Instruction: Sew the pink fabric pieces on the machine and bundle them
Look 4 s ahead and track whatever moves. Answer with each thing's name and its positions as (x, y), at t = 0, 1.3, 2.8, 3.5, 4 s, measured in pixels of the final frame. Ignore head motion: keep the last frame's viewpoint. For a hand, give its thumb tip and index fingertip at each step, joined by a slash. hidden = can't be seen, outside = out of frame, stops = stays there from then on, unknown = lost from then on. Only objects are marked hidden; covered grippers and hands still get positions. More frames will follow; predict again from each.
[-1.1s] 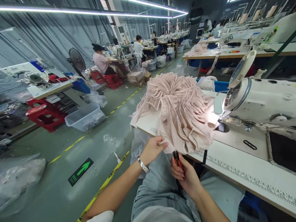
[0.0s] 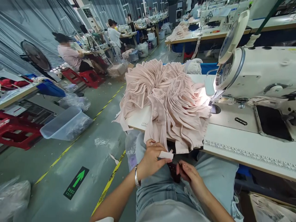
black thread snips: (179, 166) (183, 168) (189, 160) (191, 164) (186, 164)
left hand: (174, 159)/(170, 160) (176, 157)/(179, 154) (178, 152)/(179, 155) (182, 150)/(188, 143) (180, 151)/(184, 150)
right hand: (183, 161)/(179, 173) (185, 167)/(183, 179) (191, 155)/(188, 168) (195, 160)/(190, 172) (189, 163)/(187, 174)

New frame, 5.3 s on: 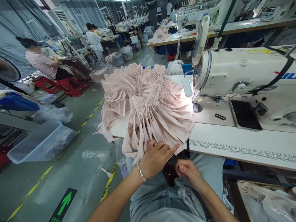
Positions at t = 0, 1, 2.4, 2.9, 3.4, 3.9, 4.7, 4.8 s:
bundle of pink fabric pieces: (147, 108) (146, 107) (138, 103) stops
black thread snips: (179, 163) (181, 157) (165, 144) (150, 159) (158, 158) (159, 157) (173, 138) (178, 135)
left hand: (169, 152)/(173, 148) (167, 152)/(167, 155) (148, 149)/(153, 143) (138, 151)/(144, 151) (142, 148)/(147, 148) (149, 152)/(148, 146) (160, 145)/(163, 139) (162, 146)/(164, 139)
right hand: (179, 164)/(180, 175) (182, 152)/(180, 165) (175, 152)/(162, 149) (149, 152)/(150, 166) (156, 153)/(156, 165) (160, 153)/(161, 165) (174, 137)/(178, 142) (178, 134)/(182, 140)

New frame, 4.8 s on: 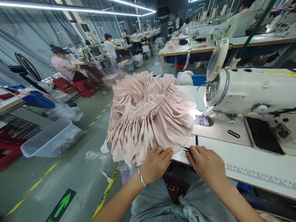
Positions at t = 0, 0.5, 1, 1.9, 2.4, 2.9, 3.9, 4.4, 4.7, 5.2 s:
black thread snips: (188, 150) (193, 145) (195, 138) (191, 138) (187, 141) (190, 137) (190, 135) (186, 138) (189, 138) (188, 137)
left hand: (171, 159)/(174, 152) (180, 151)/(180, 152) (183, 141)/(184, 139) (173, 145)/(176, 142) (175, 146)/(175, 148) (175, 142)/(177, 138) (181, 132)/(183, 130) (174, 139)/(173, 139) (176, 139)/(178, 139) (179, 135)/(182, 133)
right hand: (189, 149)/(193, 155) (195, 144)/(197, 149) (199, 138)/(201, 142) (194, 139)/(196, 142) (189, 140)/(190, 144) (192, 138)/(195, 142) (192, 135)/(195, 138) (189, 139)/(192, 141) (191, 138)/(194, 141) (192, 137)/(194, 140)

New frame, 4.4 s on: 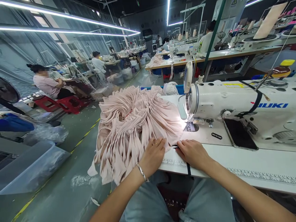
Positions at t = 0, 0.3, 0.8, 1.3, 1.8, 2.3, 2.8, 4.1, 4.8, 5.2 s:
bundle of pink fabric pieces: (137, 128) (136, 129) (136, 129) (136, 128) (135, 129) (135, 129) (135, 129) (134, 130) (137, 131) (137, 136)
black thread snips: (176, 146) (178, 146) (178, 145) (178, 145) (181, 141) (184, 139) (184, 139) (186, 131) (166, 130) (166, 134)
left hand: (164, 149)/(163, 150) (166, 149)/(168, 148) (168, 145)/(171, 142) (171, 147)/(170, 148) (170, 147)/(168, 151) (172, 144)/(169, 145) (169, 145)/(170, 147) (172, 139)/(171, 138) (108, 147)/(109, 146) (114, 143)/(119, 145)
right hand: (178, 147)/(181, 148) (180, 146)/(183, 148) (181, 145)/(184, 147) (180, 145)/(183, 147) (184, 141)/(187, 144) (186, 140)/(189, 142) (186, 139)/(190, 141) (187, 133)/(190, 136) (168, 124)/(161, 122) (150, 98)/(150, 99)

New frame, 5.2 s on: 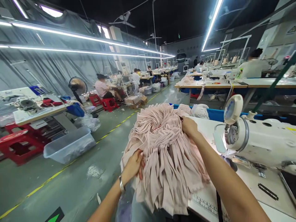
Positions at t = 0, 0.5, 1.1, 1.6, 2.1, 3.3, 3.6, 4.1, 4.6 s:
bundle of pink fabric pieces: (163, 151) (167, 147) (173, 137) (174, 140) (174, 138) (171, 137) stops
black thread snips: (196, 161) (195, 166) (195, 173) (198, 202) (184, 200) (188, 190) (203, 190) (204, 183) (205, 169)
right hand: (183, 118)/(181, 119) (178, 171)/(172, 161) (197, 174)/(187, 166) (206, 198)/(190, 186) (182, 200)/(183, 198) (194, 192)/(195, 200) (205, 190)/(209, 196) (207, 183)/(209, 184) (213, 170)/(212, 174)

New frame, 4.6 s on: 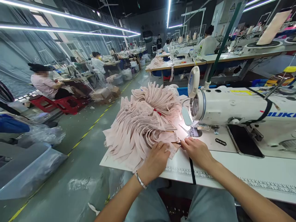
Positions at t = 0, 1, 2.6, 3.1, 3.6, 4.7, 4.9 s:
bundle of pink fabric pieces: (144, 125) (138, 124) hidden (135, 135) (138, 137) (146, 136) (144, 137)
black thread snips: (179, 143) hidden hidden hidden hidden (111, 161) (104, 155)
left hand: (165, 152)/(169, 155) (151, 147)/(148, 146) unknown
right hand: (185, 142)/(185, 145) (257, 149)/(245, 137) unknown

